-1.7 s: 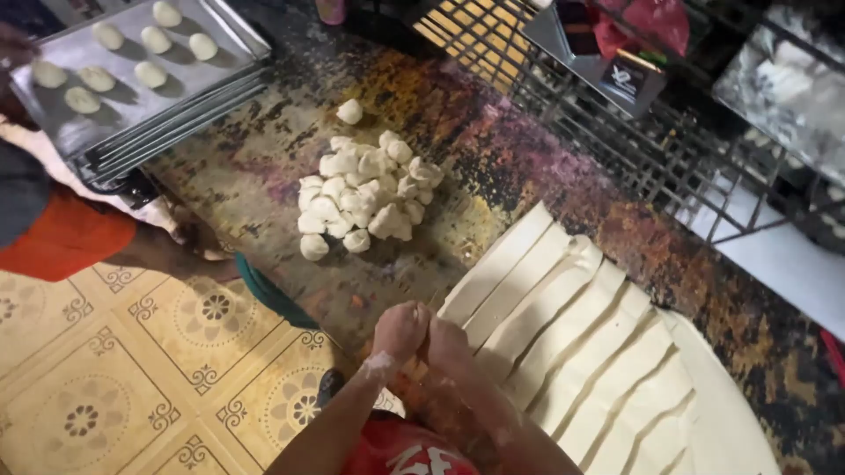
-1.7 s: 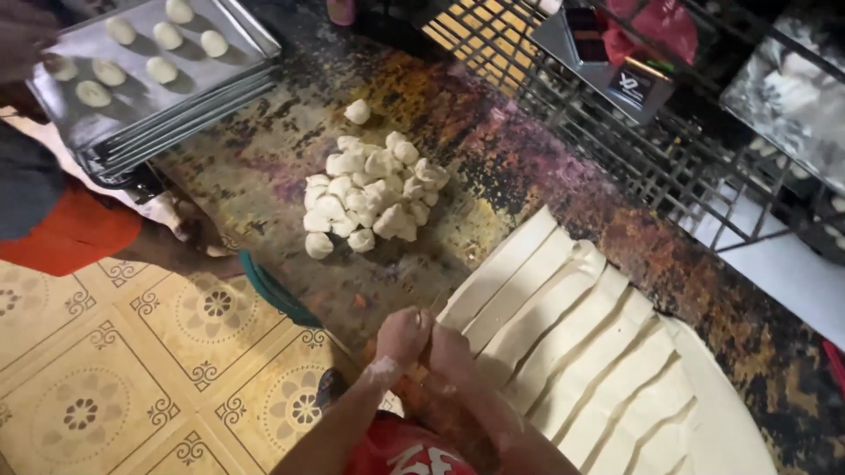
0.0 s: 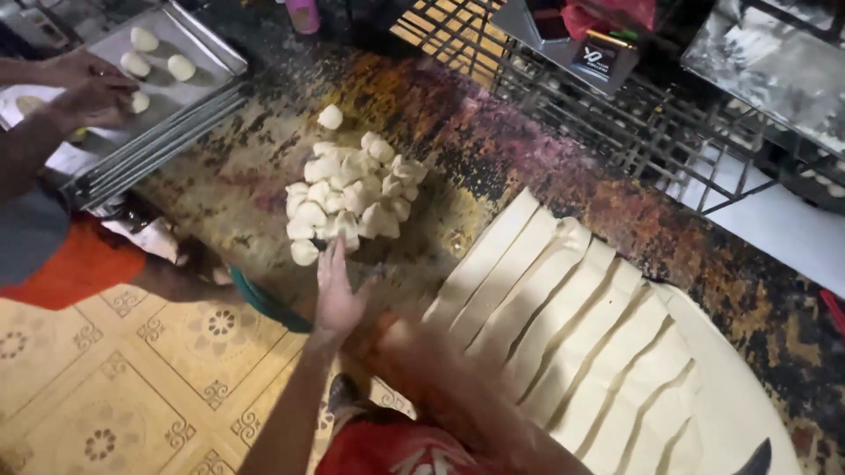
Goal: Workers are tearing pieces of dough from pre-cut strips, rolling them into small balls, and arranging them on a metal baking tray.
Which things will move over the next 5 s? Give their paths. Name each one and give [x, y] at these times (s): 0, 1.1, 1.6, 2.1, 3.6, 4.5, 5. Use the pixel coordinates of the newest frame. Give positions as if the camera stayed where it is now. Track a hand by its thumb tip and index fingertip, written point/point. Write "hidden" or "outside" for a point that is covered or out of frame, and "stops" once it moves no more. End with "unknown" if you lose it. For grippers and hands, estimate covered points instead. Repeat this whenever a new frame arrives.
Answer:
long dough strip: [522, 301] [522, 301] [522, 301] [540, 293] [417, 272] [448, 307] [455, 337]
small lump of dough: [393, 336] [359, 342] hidden hidden hidden hidden hidden
left hand: [381, 276]/[345, 246] [373, 260]/[358, 219] [459, 340]/[452, 337] [573, 247]/[574, 210] [384, 278]/[380, 258] [377, 257]/[367, 225] [347, 320]/[347, 319]
right hand: [389, 325]/[373, 300] [391, 331]/[400, 331] [519, 353]/[526, 339] [613, 259]/[622, 244] [395, 376]/[413, 352] [379, 279]/[403, 256] [346, 314]/[337, 308]

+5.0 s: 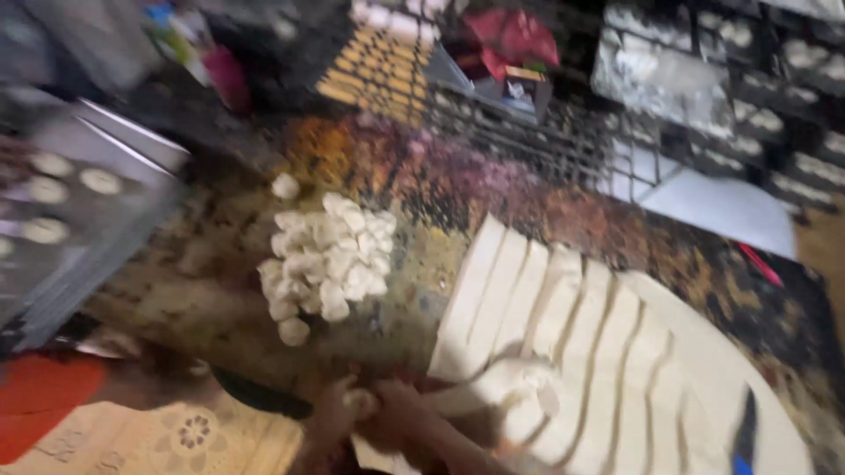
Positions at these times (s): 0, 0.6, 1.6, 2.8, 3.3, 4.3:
long dough strip: [488, 389] [499, 394] [498, 386] [501, 383] [506, 384] [520, 400]
left hand: [371, 403]/[368, 402] [375, 376]/[371, 385] [396, 395]/[395, 403] [395, 364]/[392, 382] [413, 399]/[417, 391] [391, 343]/[366, 317]
right hand: [369, 399]/[357, 395] [378, 413]/[381, 411] [400, 426]/[399, 388] [411, 399]/[419, 395] [431, 417]/[410, 384] [408, 412]/[412, 400]

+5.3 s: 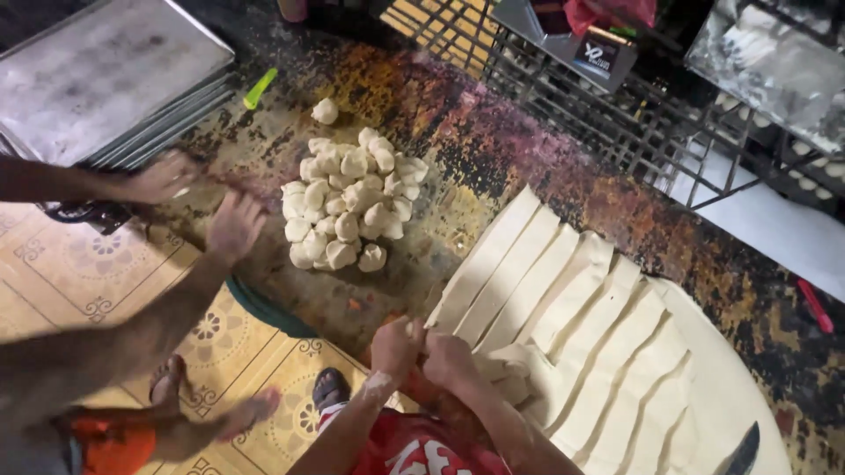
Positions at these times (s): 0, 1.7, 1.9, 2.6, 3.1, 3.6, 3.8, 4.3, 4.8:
long dough strip: [508, 364] [455, 357] [415, 343] [422, 343] [416, 330] [421, 340] [423, 345] hidden hidden
small dough ball: hidden hidden hidden hidden [404, 325] [434, 202] stops
left hand: [420, 317]/[411, 329] [382, 324]/[383, 323] [407, 346]/[408, 328] [416, 308]/[407, 321] [418, 336]/[413, 324] [424, 318]/[412, 339] [417, 307]/[407, 325] [410, 336]/[413, 341] [420, 327]/[410, 343]
right hand: [427, 351]/[429, 349] [401, 338]/[390, 303] [426, 358]/[412, 337] [423, 317]/[409, 311] [396, 355]/[405, 330] [404, 351]/[403, 336] [398, 356]/[414, 330] [395, 377]/[412, 347] [420, 362]/[427, 361]

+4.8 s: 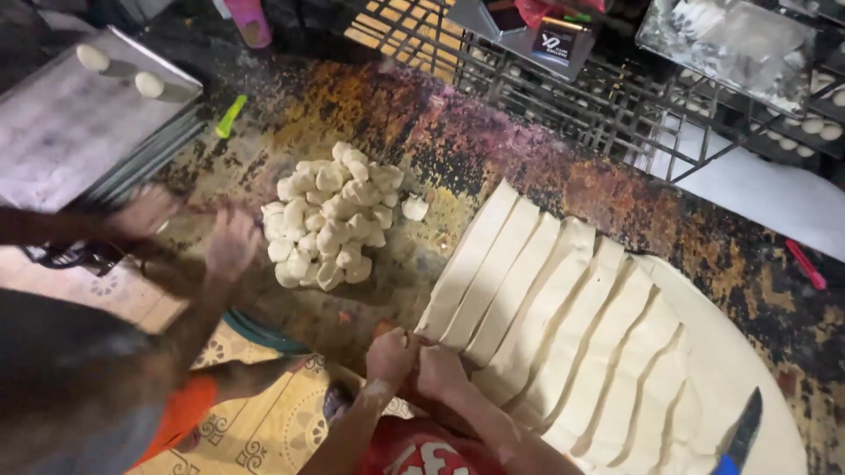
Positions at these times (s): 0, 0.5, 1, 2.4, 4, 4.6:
long dough strip: [545, 313] [545, 313] [545, 313] [545, 313] [440, 319] [549, 319]
left hand: [410, 335]/[402, 352] [389, 314]/[367, 287] [415, 329]/[413, 345] [594, 254]/[580, 234] [363, 334]/[362, 323] [410, 352]/[401, 338]
right hand: [413, 370]/[421, 367] [401, 351]/[405, 316] [422, 353]/[417, 345] [602, 349]/[597, 343] [466, 381]/[456, 377] [436, 387]/[441, 335]

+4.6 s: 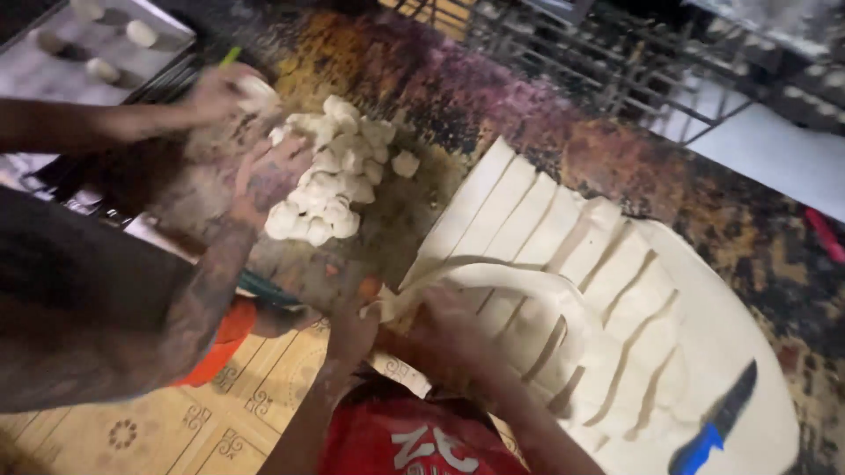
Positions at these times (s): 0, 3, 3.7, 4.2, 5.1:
long dough strip: [528, 280] [552, 309] [538, 295] [548, 304] [549, 312]
left hand: [381, 304]/[374, 292] [422, 341]/[438, 321] [406, 248]/[401, 250] [427, 312]/[428, 315] [408, 253]/[391, 229]
right hand: [404, 338]/[411, 288] [439, 335]/[445, 302] [370, 332]/[391, 335] [446, 333]/[447, 326] [378, 313]/[398, 315]

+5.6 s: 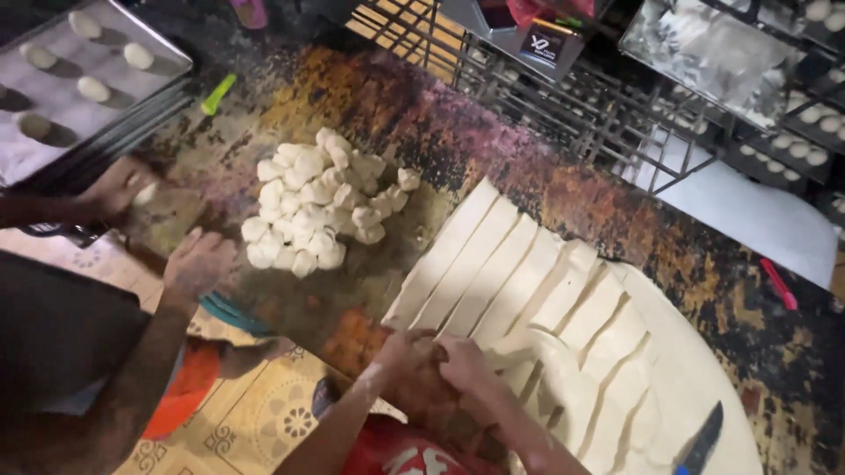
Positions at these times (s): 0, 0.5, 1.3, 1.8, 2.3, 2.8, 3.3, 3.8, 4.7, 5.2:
long dough strip: [535, 343] [525, 345] [535, 369] [527, 366] [530, 375] [529, 368] [451, 342] [419, 349] [447, 377] [415, 345]
left hand: [428, 357]/[434, 350] [409, 308]/[404, 320] [422, 363]/[431, 351] [404, 300]/[399, 314] [418, 354]/[431, 345] [446, 335]/[444, 345] [412, 293]/[393, 251] [416, 349]/[422, 345] [404, 299]/[391, 255] [401, 344]/[410, 337]
right hand: [444, 367]/[439, 355] [410, 361]/[421, 360] [438, 369]/[432, 348] [399, 360]/[407, 367] [449, 370]/[433, 351] [449, 359]/[447, 354] [432, 308]/[435, 318] [413, 361]/[415, 352] [420, 324]/[423, 319] [415, 361]/[423, 344]

